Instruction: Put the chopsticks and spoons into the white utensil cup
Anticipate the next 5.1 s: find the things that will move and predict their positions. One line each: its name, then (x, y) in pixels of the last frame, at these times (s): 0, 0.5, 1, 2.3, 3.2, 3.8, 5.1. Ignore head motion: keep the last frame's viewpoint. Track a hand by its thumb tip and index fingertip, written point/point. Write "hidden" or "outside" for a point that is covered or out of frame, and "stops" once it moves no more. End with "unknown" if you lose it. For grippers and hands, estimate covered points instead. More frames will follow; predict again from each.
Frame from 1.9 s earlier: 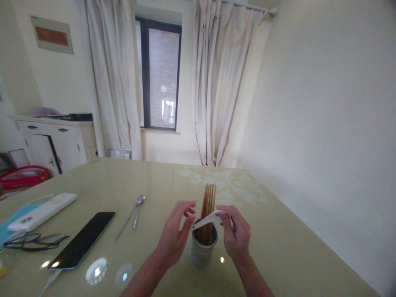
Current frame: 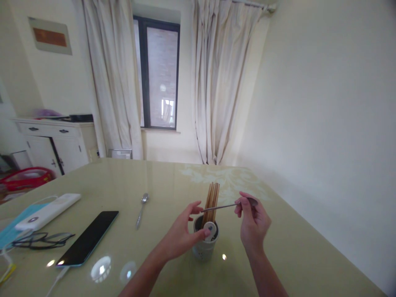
white utensil cup: (205, 243) (207, 240) (207, 243) (207, 243) (207, 243) (206, 240) (243, 203)
bunch of wooden chopsticks: (211, 205) (211, 205) (211, 205) (211, 205) (211, 205) (211, 205) (247, 181)
white ceramic spoon: (210, 231) (210, 231) (210, 231) (210, 231) (210, 231) (210, 231) (248, 196)
long thin metal spoon: (228, 205) (206, 213) (208, 212) (207, 206) (207, 206) (207, 206) (242, 181)
wide metal spoon: (142, 210) (142, 210) (142, 210) (231, 202) (215, 206) (213, 215) (247, 187)
left hand: (208, 230)/(201, 202) (217, 251)/(212, 211) (178, 201)/(178, 203) (210, 225)/(198, 201) (213, 226)/(209, 216) (207, 257)/(207, 220) (196, 217)/(193, 224)
right hand: (244, 197)/(240, 194) (213, 207)/(208, 205) (213, 206)/(209, 206) (241, 197)/(236, 199) (220, 204)/(219, 197) (229, 201)/(221, 211) (239, 202)/(250, 192)

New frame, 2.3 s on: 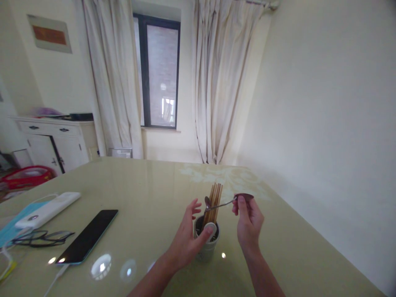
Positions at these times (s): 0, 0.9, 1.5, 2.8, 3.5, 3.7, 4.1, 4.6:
white utensil cup: (207, 243) (206, 242) (205, 239) (242, 202) (246, 203) stops
bunch of wooden chopsticks: (213, 205) (213, 205) (213, 205) (246, 180) stops
white ceramic spoon: (210, 230) (210, 230) (210, 230) (247, 195) (250, 194) stops
long thin metal spoon: (207, 206) (207, 206) (207, 206) (241, 180) stops
wide metal spoon: (230, 201) (214, 206) (212, 214) (246, 187) stops
left hand: (209, 225)/(197, 200) (212, 225)/(209, 215) (205, 256)/(206, 220) (195, 216)/(192, 223) (201, 239)/(208, 237) (201, 245)/(211, 237) (200, 255)/(214, 246) (204, 261)/(214, 254)
right hand: (240, 196)/(235, 198) (220, 203)/(218, 197) (228, 200)/(220, 210) (238, 201)/(249, 191) (182, 237)/(181, 223) (179, 241)/(179, 232) (183, 255)/(180, 227) (191, 234)/(184, 233)

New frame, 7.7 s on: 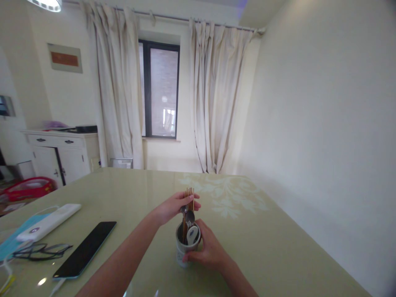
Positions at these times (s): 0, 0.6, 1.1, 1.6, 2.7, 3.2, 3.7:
white utensil cup: (187, 247) (187, 247) (187, 246) (187, 245) (182, 239) (174, 234) (174, 235)
bunch of wooden chopsticks: (187, 211) (186, 182) (143, 221) (143, 235) (153, 230) (151, 230) (152, 224)
white ceramic spoon: (192, 235) (187, 232) (188, 231) (188, 230) (184, 226) (176, 222) (178, 223)
long thin metal spoon: (183, 212) (184, 209) (185, 208) (184, 206) (181, 205) (175, 201) (179, 202)
wide metal spoon: (190, 220) (182, 220) (183, 219) (182, 218) (178, 215) (172, 211) (177, 212)
left hand: (196, 195)/(198, 198) (181, 156)/(184, 162) (154, 185)/(150, 188) (160, 209)/(152, 210) (164, 262)/(169, 237) (150, 260)/(158, 237) (154, 245)/(159, 230)
right hand: (181, 260)/(186, 233) (181, 261)/(186, 231) (181, 258)/(186, 232) (182, 259)/(186, 232) (176, 247)/(181, 224) (168, 241)/(175, 220) (168, 242)/(176, 221)

